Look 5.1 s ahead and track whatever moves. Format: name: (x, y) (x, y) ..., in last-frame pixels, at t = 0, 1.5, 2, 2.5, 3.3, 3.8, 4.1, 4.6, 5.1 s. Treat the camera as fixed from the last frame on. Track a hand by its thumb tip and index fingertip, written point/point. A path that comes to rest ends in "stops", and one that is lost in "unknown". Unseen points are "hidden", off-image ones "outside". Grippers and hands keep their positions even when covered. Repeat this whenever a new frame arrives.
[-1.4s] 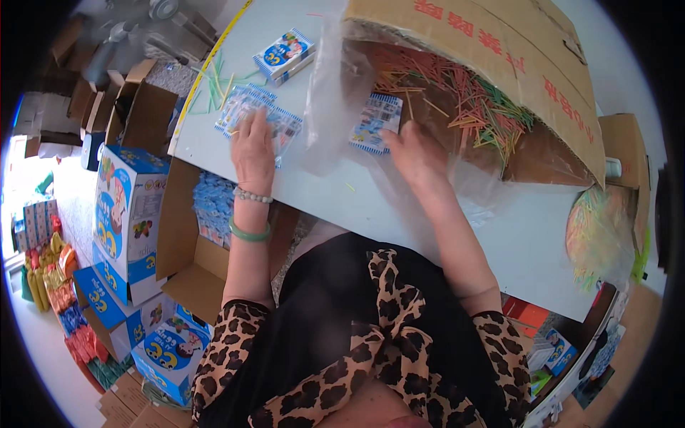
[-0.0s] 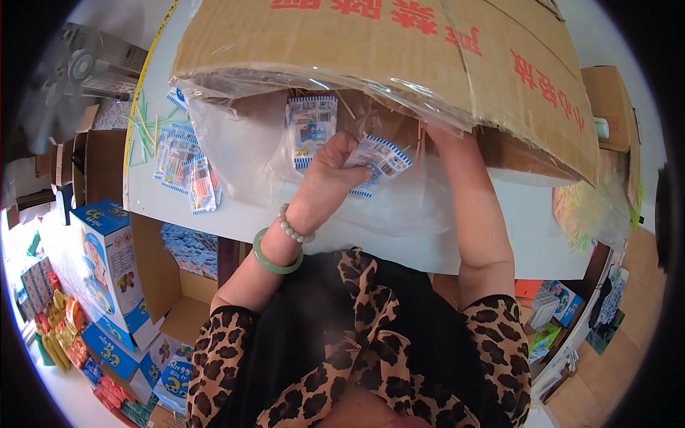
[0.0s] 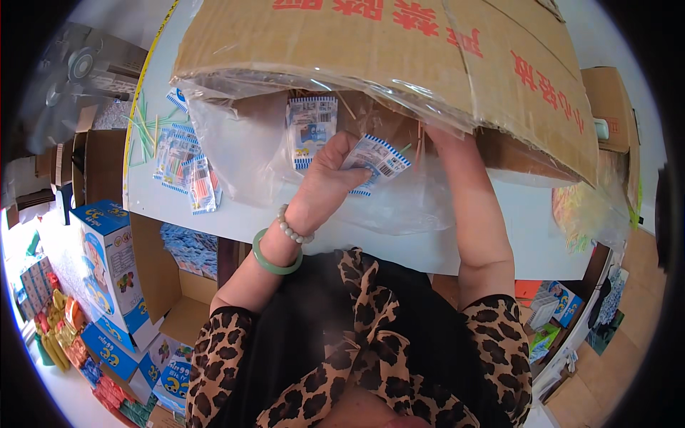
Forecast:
blue and white candy packet: (371, 164) (386, 117) (368, 138) (358, 143) (365, 170) (359, 167) (363, 165) (381, 150) (363, 146)
left hand: (369, 169)/(372, 155) (382, 118)/(386, 97) (354, 121)/(361, 109) (353, 122)/(360, 109) (358, 160)/(359, 149) (352, 160)/(353, 151) (355, 158)/(357, 149) (378, 133)/(381, 129) (344, 131)/(350, 135)
right hand: (420, 89)/(432, 66) (394, 113)/(392, 98) (395, 123)/(393, 110) (390, 118)/(386, 111) (364, 87)/(378, 60) (358, 84)/(364, 58) (384, 95)/(391, 81) (371, 130)/(373, 115) (381, 129)/(380, 122)

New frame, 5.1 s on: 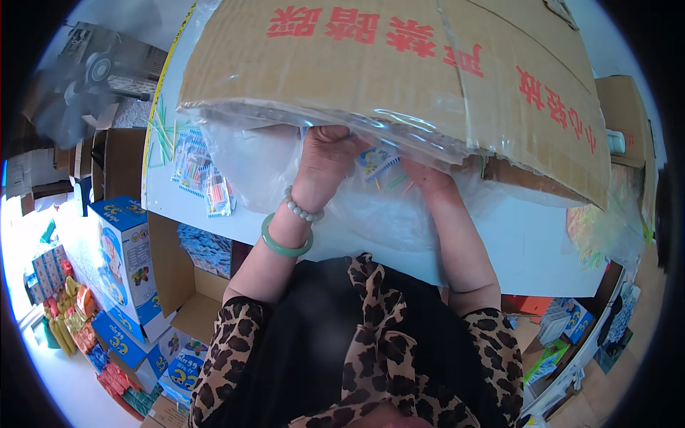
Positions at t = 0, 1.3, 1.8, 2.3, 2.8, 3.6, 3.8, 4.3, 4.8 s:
blue and white candy packet: (377, 158) (382, 156) (386, 151) (393, 149) (404, 155) (388, 139) (390, 136) (342, 211) (231, 164)
bunch of colored candy sticks: hidden (394, 136) (394, 134) (408, 138) hidden hidden hidden hidden hidden
left hand: (359, 142)/(363, 147) (376, 162)/(382, 134) (373, 152)/(366, 123) (379, 155)/(373, 122) (397, 146)/(403, 133) (379, 137)/(390, 125) (372, 135)/(386, 125) (324, 214)/(324, 207) (228, 154)/(221, 148)
right hand: (397, 139)/(396, 132) (404, 141)/(395, 130) (403, 139)/(400, 121) (411, 151)/(407, 128) (412, 135)/(411, 116) (419, 135)/(424, 118) (403, 147)/(406, 143) (354, 216)/(349, 205) (344, 142)/(370, 133)

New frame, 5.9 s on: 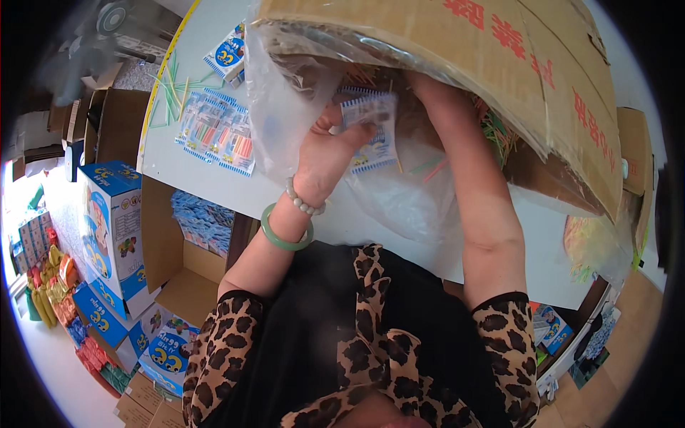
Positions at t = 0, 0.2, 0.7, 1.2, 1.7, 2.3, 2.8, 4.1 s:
blue and white candy packet: (369, 131) (360, 130) (430, 131) (402, 122) (407, 123) (422, 147) (420, 139) (423, 125)
bunch of colored candy sticks: hidden hidden (437, 96) hidden hidden (426, 130) (433, 123) hidden
left hand: (367, 124)/(367, 112) (364, 128)/(365, 112) (414, 129)/(416, 107) (396, 109)/(406, 98) (398, 103)/(396, 110) (404, 127)/(404, 124) (414, 139)/(412, 139) (410, 111)/(421, 104)
right hand: (406, 39)/(416, 18) (401, 42)/(413, 18) (434, 106)/(432, 92) (422, 113)/(422, 100) (433, 116)/(436, 107) (427, 124)/(424, 111) (439, 123)/(428, 116) (474, 125)/(482, 112)

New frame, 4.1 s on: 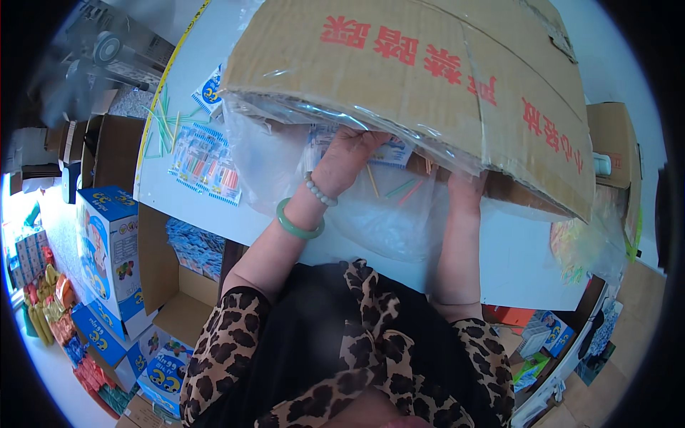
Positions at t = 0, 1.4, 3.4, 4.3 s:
blue and white candy packet: (390, 151) (322, 230) (223, 184) (223, 184)
left hand: (381, 137)/(391, 130) (332, 223)/(332, 192) (323, 162)/(326, 149) (402, 136)/(413, 137)
right hand: (447, 144)/(455, 130) (352, 208)/(351, 205) (357, 76)/(360, 56) (386, 138)/(393, 123)

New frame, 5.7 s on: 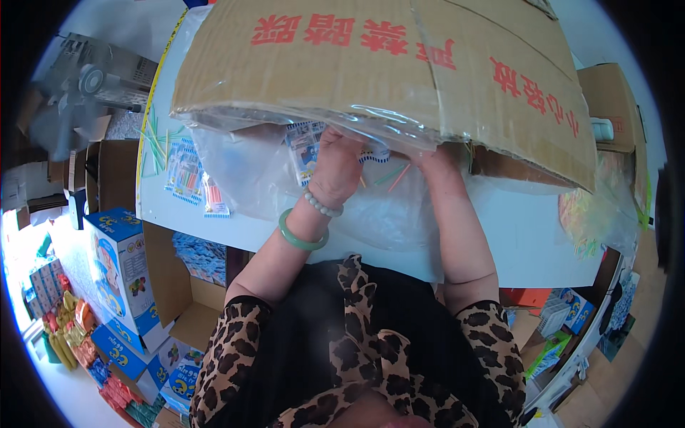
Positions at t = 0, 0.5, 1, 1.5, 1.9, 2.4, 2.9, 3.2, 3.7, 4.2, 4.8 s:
blue and white candy packet: (374, 151) (379, 149) (392, 153) (348, 150) (345, 156) (358, 157) (368, 177) (365, 179) (370, 184) (334, 189) (209, 183)
blue and white candy packet: (305, 149) (305, 149) (305, 149) (305, 149) (305, 149) (305, 149) (305, 149) (305, 149) (305, 149) (305, 149) (320, 146)
bunch of colored candy sticks: hidden hidden hidden hidden hidden (399, 142) (375, 141) (381, 149) (362, 163) (343, 177) hidden
left hand: (366, 133)/(375, 129) (364, 140)/(373, 133) (379, 139)/(381, 134) (344, 154)/(346, 132) (346, 151)/(350, 133) (353, 156)/(348, 153) (369, 171)/(361, 166) (370, 170)/(363, 168) (374, 169)/(378, 170) (326, 193)/(336, 169) (200, 193)/(199, 178)
right hand: (385, 125)/(386, 112) (374, 138)/(378, 125) (378, 136)/(378, 126) (389, 124)/(385, 113) (392, 125)/(389, 115) (404, 132)/(395, 122) (390, 127)/(385, 114) (391, 135)/(386, 117) (378, 145)/(368, 141) (357, 191)/(354, 183) (326, 170)/(332, 157)

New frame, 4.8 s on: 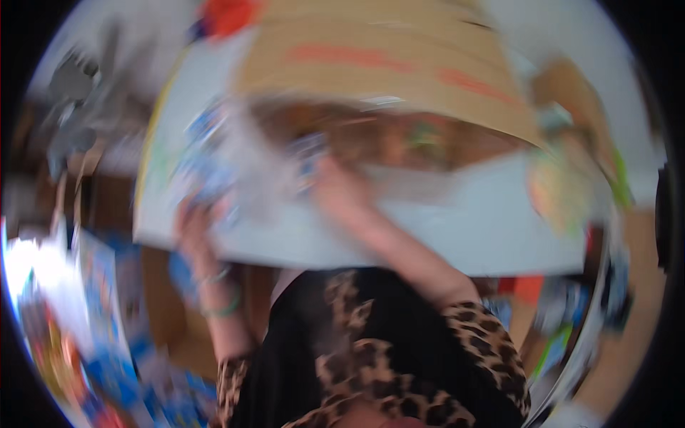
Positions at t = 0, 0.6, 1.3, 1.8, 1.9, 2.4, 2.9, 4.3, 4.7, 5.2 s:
blue and white candy packet: (212, 198) (205, 197) (198, 197) stops
blue and white candy packet: (308, 160) (276, 172) (326, 176) (331, 172) (301, 176) (318, 184) (336, 192) (374, 166) (361, 146) (383, 170)
bunch of colored candy sticks: hidden hidden hidden hidden hidden hidden hidden (374, 143) (381, 137) (390, 130)
left hand: (200, 211)/(198, 198) (278, 203)/(276, 194) (324, 173)/(327, 163) (318, 181)/(318, 177) (294, 182)/(290, 181) (330, 192)/(327, 185) (331, 201)/(333, 195) (364, 167)/(368, 160) (355, 158)/(358, 145) (367, 174)/(375, 161)
right hand: (314, 184)/(318, 174) (285, 165)/(292, 161) (345, 177)/(344, 180) unknown

